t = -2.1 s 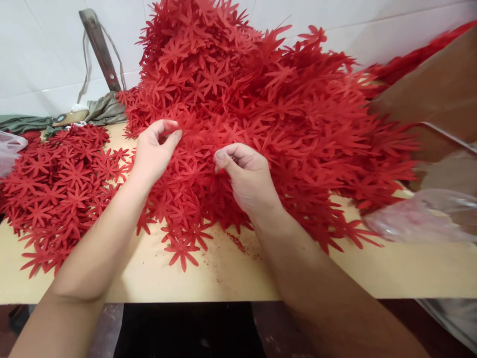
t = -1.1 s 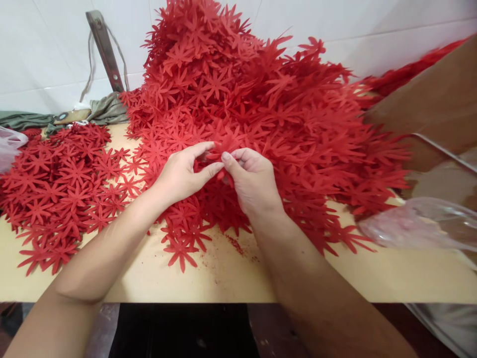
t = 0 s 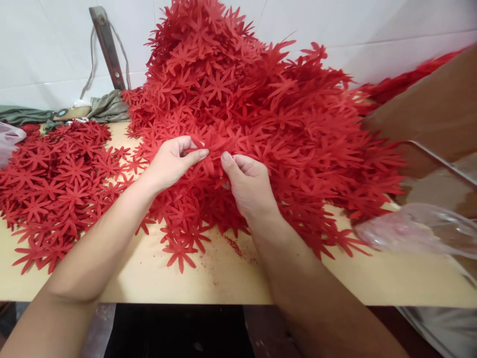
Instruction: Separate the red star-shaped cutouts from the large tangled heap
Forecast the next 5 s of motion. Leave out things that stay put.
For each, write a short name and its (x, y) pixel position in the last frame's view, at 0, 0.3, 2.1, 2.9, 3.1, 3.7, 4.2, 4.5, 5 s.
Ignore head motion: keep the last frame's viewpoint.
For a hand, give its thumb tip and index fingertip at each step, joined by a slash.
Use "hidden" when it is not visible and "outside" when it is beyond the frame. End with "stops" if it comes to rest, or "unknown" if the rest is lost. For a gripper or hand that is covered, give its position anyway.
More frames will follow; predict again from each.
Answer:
stack of red star-shaped cutouts: (218, 151) (214, 162) (210, 155) (217, 158) (226, 153) (211, 155) (218, 154) (229, 152) (222, 158)
left hand: (215, 150)/(204, 154) (216, 163)/(211, 161) (213, 154)/(203, 155) (218, 161)/(209, 159) (196, 141)/(185, 145) (214, 157)/(195, 166) (206, 159)/(199, 164) (199, 146)/(179, 159) (205, 148)/(190, 156)
right hand: (220, 154)/(231, 178) (204, 165)/(215, 162) unknown

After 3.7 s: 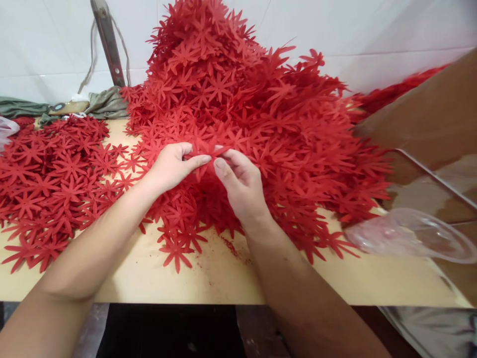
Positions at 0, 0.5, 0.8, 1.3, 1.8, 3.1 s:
stack of red star-shaped cutouts: (211, 155) (217, 154) (228, 153) (222, 158) (230, 152) (246, 152)
left hand: (214, 157)/(194, 165) (205, 159)/(198, 163) (198, 146)/(179, 158) (205, 148)/(190, 155) (192, 147)/(193, 147) (160, 156)/(161, 152)
right hand: (213, 160)/(212, 154) (218, 155)/(223, 157) (226, 150)/(227, 166) (215, 158)/(230, 161) (228, 148)/(229, 171) (232, 159)/(251, 133)

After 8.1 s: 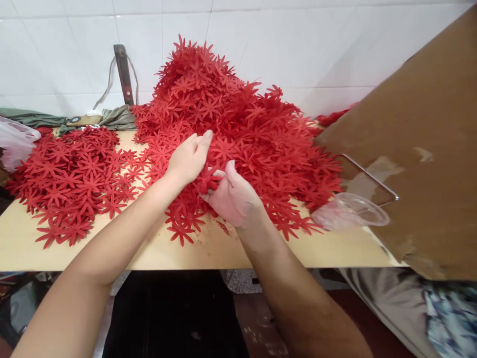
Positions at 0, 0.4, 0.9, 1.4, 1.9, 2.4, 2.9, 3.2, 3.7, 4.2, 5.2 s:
stack of red star-shaped cutouts: (208, 179) (199, 167) (184, 160) (195, 160) (194, 158) (188, 162) (189, 161) (197, 163) (196, 160) (187, 161) (196, 170)
left hand: (214, 135)/(212, 145) (196, 168)/(198, 164) (181, 163)/(181, 162) (193, 163)/(191, 163) (197, 166)/(192, 163) (192, 159)/(192, 160) (187, 158)/(183, 168) (163, 150)/(162, 150) (189, 163)/(186, 150) (184, 154)/(176, 166) (199, 161)/(189, 170)
right hand: (221, 155)/(206, 168) (198, 165)/(205, 165) (181, 163)/(188, 160) (191, 160)/(195, 164) (191, 157)/(199, 171) (186, 166)/(182, 164) (185, 165)/(192, 173) (188, 165)/(197, 167) (196, 155)/(204, 174) (186, 166)/(188, 175) (186, 166)/(200, 176)

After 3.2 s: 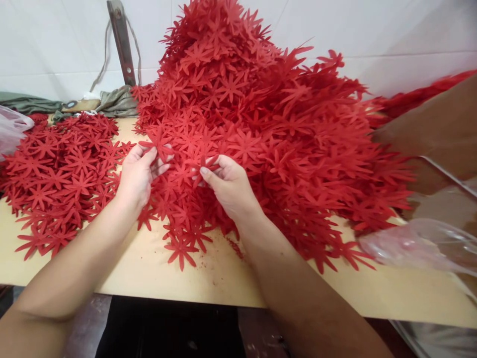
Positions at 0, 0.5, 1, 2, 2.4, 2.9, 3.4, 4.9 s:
stack of red star-shaped cutouts: (204, 165) (202, 162) (190, 165) (202, 178) (218, 164) (223, 160) (219, 161) (220, 155)
left hand: (161, 146)/(159, 146) (193, 166)/(191, 147) (187, 155)/(176, 169) (206, 168)/(192, 177) (163, 139)/(153, 154) (174, 146)/(163, 159) (186, 158)/(176, 164) (175, 163)/(184, 147)
right hand: (192, 168)/(204, 169) (203, 156)/(212, 179) (187, 175)/(191, 182) (188, 172)/(207, 184) (201, 163)/(213, 171) (211, 153)/(227, 176) (211, 158)/(220, 178) (214, 155)/(211, 163)

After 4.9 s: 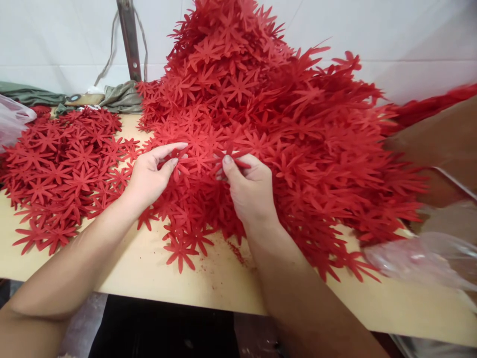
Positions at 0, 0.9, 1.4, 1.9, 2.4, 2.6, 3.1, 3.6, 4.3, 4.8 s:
stack of red star-shaped cutouts: (226, 156) (208, 168) (223, 162) (202, 163) (200, 169) (206, 175) (232, 164) (212, 172) (221, 173) (204, 164)
red star-shaped cutout: hidden (189, 150) (171, 132) (196, 153) (198, 159) (191, 153) (174, 140) (204, 160) (175, 140) hidden
left hand: (179, 162)/(189, 146) (191, 155)/(180, 164) (177, 143)/(171, 152) (198, 162)/(192, 164) (206, 171)/(197, 172) (194, 160)/(185, 164) (175, 145)/(171, 148) (207, 171)/(202, 170) (181, 149)/(171, 151) (199, 172)/(196, 172)
right hand: (220, 155)/(216, 163) (201, 169)/(202, 179) (219, 154)/(219, 182) (197, 169)/(210, 187) (186, 181)/(194, 187) (191, 178)/(197, 184) (225, 151)/(228, 179) (194, 176)/(212, 190) (209, 166)/(208, 184) (199, 171)/(196, 157)

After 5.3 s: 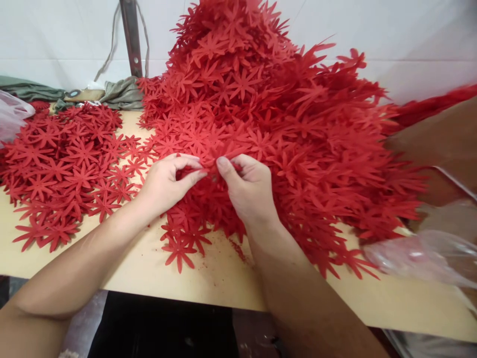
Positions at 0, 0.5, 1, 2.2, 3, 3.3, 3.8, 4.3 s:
stack of red star-shaped cutouts: (216, 162) (219, 158) (212, 163) (211, 166) (208, 164) (228, 160) (216, 161) (207, 163)
left hand: (203, 171)/(203, 171) (201, 166)/(199, 162) (215, 169)/(203, 172) (205, 168)/(192, 172) (209, 172)/(208, 169) (201, 163)/(195, 162) (199, 160)/(190, 164) (204, 162)/(200, 169)
right hand: (215, 155)/(223, 174) (211, 157)/(219, 167) (208, 163)/(214, 186) (218, 163)/(223, 142) (205, 166)/(205, 170) (222, 152)/(234, 172) (215, 155)/(231, 179) (200, 168)/(199, 168)

